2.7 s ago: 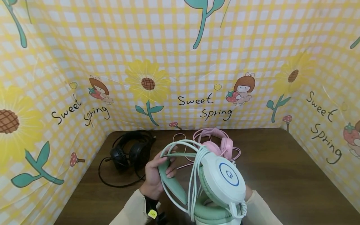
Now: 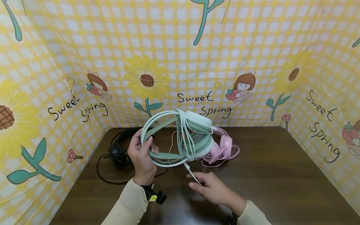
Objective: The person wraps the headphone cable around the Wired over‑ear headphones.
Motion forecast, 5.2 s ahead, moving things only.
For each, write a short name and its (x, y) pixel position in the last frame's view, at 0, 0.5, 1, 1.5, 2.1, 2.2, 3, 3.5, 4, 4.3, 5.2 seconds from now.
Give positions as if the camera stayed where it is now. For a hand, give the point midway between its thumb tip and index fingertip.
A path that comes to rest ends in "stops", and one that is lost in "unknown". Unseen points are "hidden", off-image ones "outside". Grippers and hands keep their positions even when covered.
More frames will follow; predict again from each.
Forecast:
mint green wired headphones: (180, 138) (175, 141) (171, 147) (175, 154) (183, 168) (184, 170) (191, 188) (192, 189) (194, 188) stops
left hand: (144, 131) (143, 134) (144, 137) (150, 142) (160, 147) (161, 148) (174, 157) (175, 157) (175, 156) (175, 155) (177, 154)
right hand: (181, 180) (185, 188) (192, 190) (197, 189) (203, 184) (204, 184) (202, 180) (203, 176) (203, 165) (203, 161) (204, 162)

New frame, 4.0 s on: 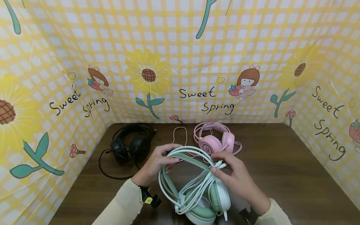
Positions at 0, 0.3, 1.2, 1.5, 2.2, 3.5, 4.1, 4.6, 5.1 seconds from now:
mint green wired headphones: (195, 185) (195, 184) (196, 183) (196, 182) (202, 178) (220, 173) (236, 165) (246, 159) (255, 155)
left hand: (177, 153) (176, 152) (178, 150) (180, 151) (180, 148) (180, 145) (182, 143) (186, 140) (189, 137)
right hand: (205, 163) (205, 159) (205, 159) (205, 162) (212, 160) (232, 153) (248, 147) (260, 143) (270, 140)

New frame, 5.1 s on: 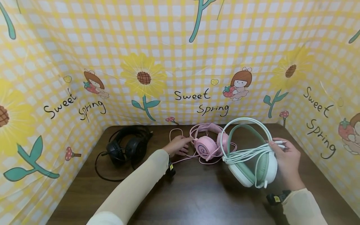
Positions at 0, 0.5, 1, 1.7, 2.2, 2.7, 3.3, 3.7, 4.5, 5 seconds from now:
mint green wired headphones: (249, 154) (256, 151) (261, 148) (266, 146) stops
pink wired headphones: (209, 142) (209, 142) (209, 142) (210, 143) (211, 143) (210, 144) (208, 145) (207, 145) (202, 141) (199, 140)
left hand: (184, 139) (190, 138) (192, 137) (190, 138) (190, 137) (188, 138) (187, 139) (185, 139) (179, 136) (174, 135)
right hand: (263, 139) (270, 137) (274, 136) (276, 136) (276, 139) (274, 140) (276, 142) (276, 142) (282, 143) (283, 134)

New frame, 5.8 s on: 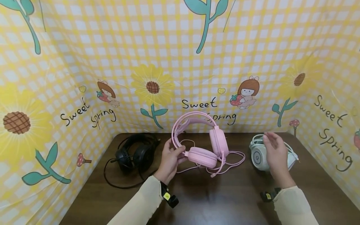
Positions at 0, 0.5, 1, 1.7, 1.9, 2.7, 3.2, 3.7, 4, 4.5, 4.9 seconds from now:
pink wired headphones: (201, 141) (202, 142) (205, 143) (207, 146) (208, 149) (207, 154) (203, 150) (201, 154) (199, 148) (190, 136) (186, 128)
left hand: (174, 141) (174, 142) (178, 144) (182, 149) (179, 146) (181, 145) (172, 138) (171, 143) (166, 143) (149, 135) (144, 134)
right hand: (259, 133) (233, 139) (223, 142) (226, 140) (227, 140) (226, 141) (221, 139) (218, 142) (217, 141) (222, 141) (218, 143)

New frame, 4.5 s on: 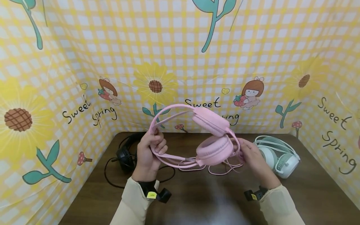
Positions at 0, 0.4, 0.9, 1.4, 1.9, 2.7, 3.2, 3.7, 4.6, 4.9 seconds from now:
pink wired headphones: (195, 136) (190, 129) (191, 129) (183, 130) (194, 140) (204, 155) (202, 164) (200, 175) (201, 180) (201, 181)
left hand: (153, 135) (148, 134) (152, 134) (155, 132) (173, 136) (188, 148) (186, 149) (185, 151) (182, 151) (180, 151)
right hand: (227, 142) (222, 144) (210, 150) (208, 152) (213, 155) (215, 159) (212, 170) (215, 177) (229, 171) (232, 170)

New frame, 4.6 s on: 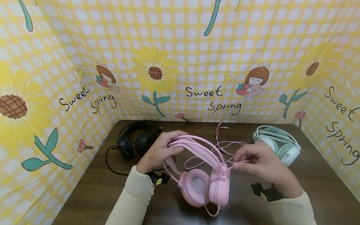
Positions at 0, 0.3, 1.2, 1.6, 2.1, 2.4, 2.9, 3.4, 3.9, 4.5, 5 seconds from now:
pink wired headphones: (200, 171) (200, 173) (205, 178) (210, 165) (220, 171) (218, 161) (211, 134) (209, 130) (205, 127) (198, 125) (189, 122)
left hand: (182, 142) (179, 142) (171, 139) (166, 134) (177, 134) (174, 129) (168, 125) (166, 125) (165, 125) (162, 126) (158, 124)
right hand: (228, 163) (232, 162) (231, 147) (230, 142) (226, 140) (226, 151) (206, 151) (202, 150) (199, 153) (197, 156) (192, 157)

